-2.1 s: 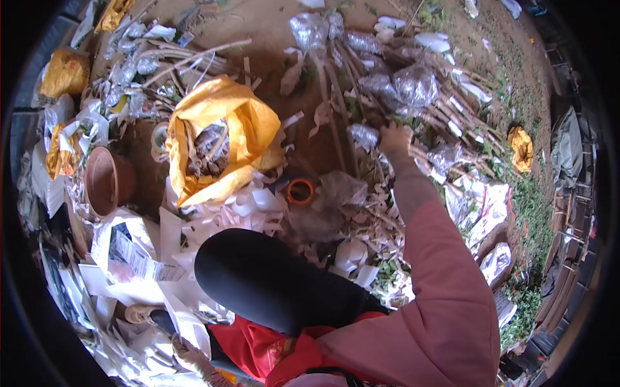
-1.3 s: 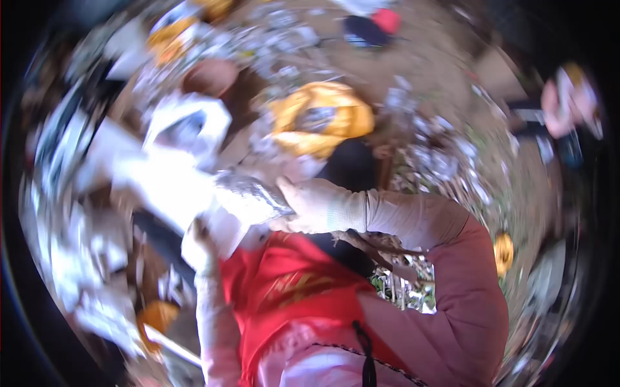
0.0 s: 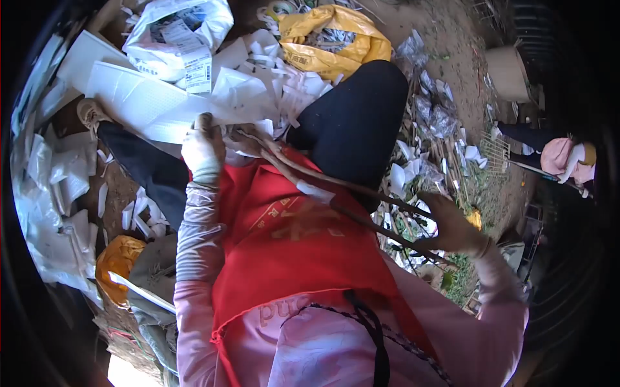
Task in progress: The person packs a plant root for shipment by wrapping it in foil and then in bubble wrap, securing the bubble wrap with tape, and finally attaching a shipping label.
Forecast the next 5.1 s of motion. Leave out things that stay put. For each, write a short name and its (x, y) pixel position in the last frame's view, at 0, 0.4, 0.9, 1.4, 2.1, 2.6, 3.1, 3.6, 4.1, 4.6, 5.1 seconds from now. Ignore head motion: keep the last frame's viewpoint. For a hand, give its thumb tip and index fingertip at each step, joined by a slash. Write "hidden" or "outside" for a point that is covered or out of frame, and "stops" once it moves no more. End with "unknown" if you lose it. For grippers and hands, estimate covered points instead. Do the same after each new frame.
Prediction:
leafy sapling with plastic-wrapped root: (325, 189) (315, 193) (264, 141) hidden hidden hidden hidden hidden hidden hidden hidden
long white bubble mailer: (174, 106) (178, 109) (178, 95) (148, 125) (154, 130) (122, 166) (141, 174) (157, 165) (147, 140) stops
single shipping label: hidden hidden hidden hidden hidden hidden hidden hidden hidden (222, 106) (219, 90)
left hand: (216, 127)/(210, 118) (219, 145)/(211, 135) (221, 131)/(201, 96) (210, 197)/(211, 173) (235, 170)/(220, 165) (168, 226)/(163, 221) (176, 250)/(171, 238) (171, 223)/(177, 222) (144, 221)/(132, 219) (190, 73)/(202, 79) (218, 86)/(227, 92)
right hand: (418, 244)/(421, 193) (406, 268)/(401, 238) (282, 155)/(273, 137) (187, 128)/(180, 123) (241, 190)/(234, 190) (212, 119)/(149, 143) (224, 187)/(238, 187) (210, 183)/(205, 165) (215, 67)/(221, 66) (225, 88)/(221, 57) (283, 66)/(280, 55)

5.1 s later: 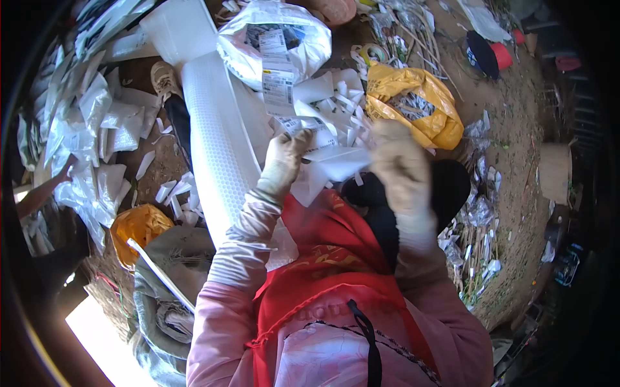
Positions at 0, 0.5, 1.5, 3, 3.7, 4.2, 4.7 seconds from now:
long white bubble mailer: (223, 155) (212, 167) (202, 165) hidden hidden hidden hidden
single shipping label: (305, 133) (212, 144) (200, 152) hidden hidden hidden hidden
long white bubble mailer: hidden hidden (122, 56) (122, 56) (224, 54) (165, 83) (211, 46)
left hand: (307, 130)/(311, 136) (271, 241)/(263, 213) (264, 248)/(235, 221) (240, 157)/(236, 137) (233, 132)/(232, 123) (164, 116)/(159, 103) (218, 111)/(222, 84)
right hand: (381, 157)/(383, 148) (215, 135)/(218, 106) (229, 177)/(225, 181) (395, 106)/(398, 107) (419, 114)/(420, 113) (429, 102)/(428, 95) (312, 41)/(303, 37)

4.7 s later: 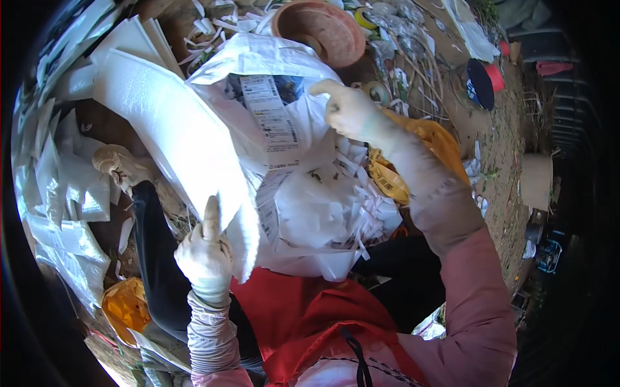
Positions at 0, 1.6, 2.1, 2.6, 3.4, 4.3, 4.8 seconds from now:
long white bubble mailer: (184, 150) (203, 182) (187, 190) (183, 169) stops
woody sapling with large plastic-wrapped root ball: hidden hidden (397, 288) (452, 286) (334, 335) (336, 328) (355, 362)
pruning shears: hidden hidden hidden hidden hidden (459, 186) (405, 309)
left hand: (211, 232)/(210, 197) (242, 331)/(240, 308) (266, 298)/(259, 274) (346, 298)/(348, 281) (342, 326)/(354, 309) (355, 325)/(363, 302) (391, 360)/(393, 351)
right hand: (330, 117)/(316, 107) (474, 297)/(478, 288) (396, 292)/(406, 288) (438, 307)/(443, 290) (450, 197)/(449, 195) (464, 196)/(465, 192) (391, 336)/(396, 311)

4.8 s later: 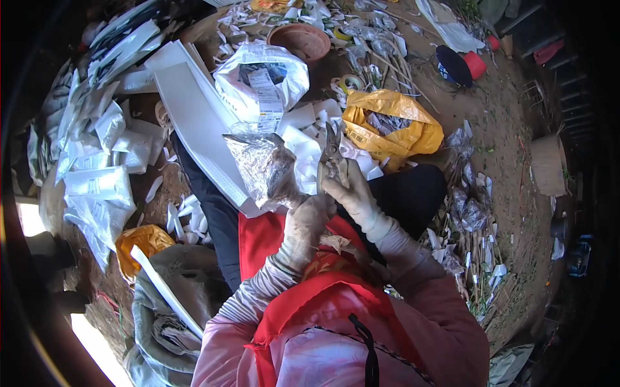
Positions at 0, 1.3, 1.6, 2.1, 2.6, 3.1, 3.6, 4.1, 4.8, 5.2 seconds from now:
woody sapling with large plastic-wrapped root ball: (286, 192) (311, 198) (307, 200) (308, 202) (311, 202) (315, 203) (318, 200) (326, 203) (303, 218) (303, 222)
pruning shears: (332, 155) (371, 170) (365, 168) (340, 174) (342, 177) (367, 162) (361, 165) (332, 134) (371, 135) (349, 194)
left hand: (322, 197)/(334, 208) (342, 216)/(337, 220) (337, 216)/(331, 217) (337, 218)/(332, 220) (341, 216)/(334, 215) (343, 221)/(342, 229) (348, 218)/(342, 229) (353, 222)/(341, 232) (327, 244)/(334, 235) (325, 251)/(331, 245)
right hand: (326, 183)/(333, 168) (375, 201)/(377, 162) (369, 203)/(368, 165) (356, 201)/(357, 173) (338, 190)/(349, 179) (387, 179)/(384, 156) (378, 171)/(376, 131) (360, 153)/(347, 121) (386, 149)/(376, 111) (364, 206)/(355, 169)

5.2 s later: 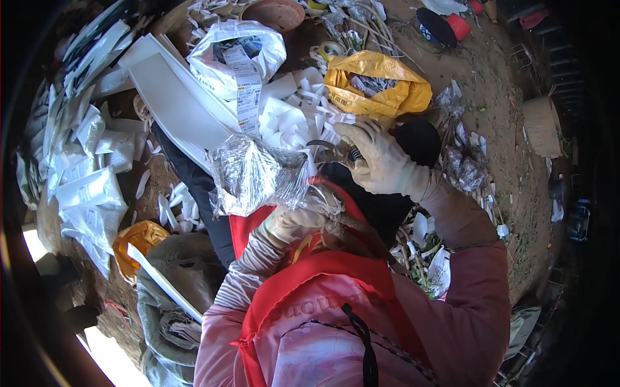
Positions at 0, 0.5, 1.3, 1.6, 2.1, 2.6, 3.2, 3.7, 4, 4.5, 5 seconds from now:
woody sapling with large plastic-wrapped root ball: (291, 189) (291, 186) (302, 149) (302, 153) (304, 158) (303, 160) (303, 163) (301, 163) (292, 158) (311, 132) (318, 147)
pruning shears: (336, 153) (311, 160) (349, 149) (341, 132) (323, 130) (329, 124) (311, 137) (323, 109) (360, 75) hidden hidden
left hand: (317, 217)/(324, 211) (322, 214)/(331, 201) (333, 171)/(329, 162) (337, 175)/(323, 164) (331, 177)/(321, 168) (329, 179)/(318, 178) (330, 180)/(319, 179) (325, 179)/(315, 175) (316, 174)/(316, 168) (311, 157)/(297, 141) (276, 153)/(279, 137)
right hand: (354, 164)/(339, 126) (333, 169)/(325, 136) (370, 158)/(358, 111) (362, 143)/(353, 95) (342, 129)/(331, 97) (358, 124)/(350, 102) (336, 130)/(329, 114) (352, 106)/(332, 85) (362, 85)/(360, 58) (337, 191)/(334, 177) (342, 214)/(338, 204)

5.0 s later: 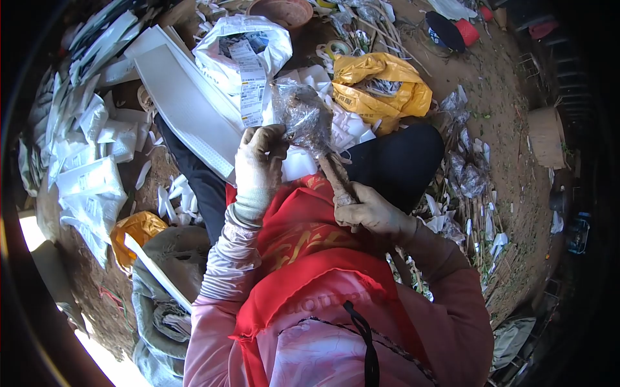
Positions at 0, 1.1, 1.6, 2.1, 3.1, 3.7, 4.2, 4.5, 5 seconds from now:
woody sapling with large plastic-wrapped root ball: (318, 145) (304, 150) (307, 143) (332, 130) (323, 155) (315, 166) (315, 174) (312, 178) (313, 181)
left hand: (276, 149)/(279, 133) (287, 147)/(270, 128) (280, 142)/(282, 132) (270, 115)/(264, 98) (287, 129)/(308, 105) (272, 138)/(285, 121) (278, 153)/(287, 133) (279, 155)/(289, 134) (281, 149)/(289, 129)
right hand: (340, 214)/(336, 204) (330, 220)/(331, 217) (332, 214)/(326, 210) (347, 194)/(350, 193) (348, 216)/(346, 209) (349, 224)/(344, 218) (342, 233)/(333, 221) (339, 241)/(323, 229) (337, 241)/(321, 227)

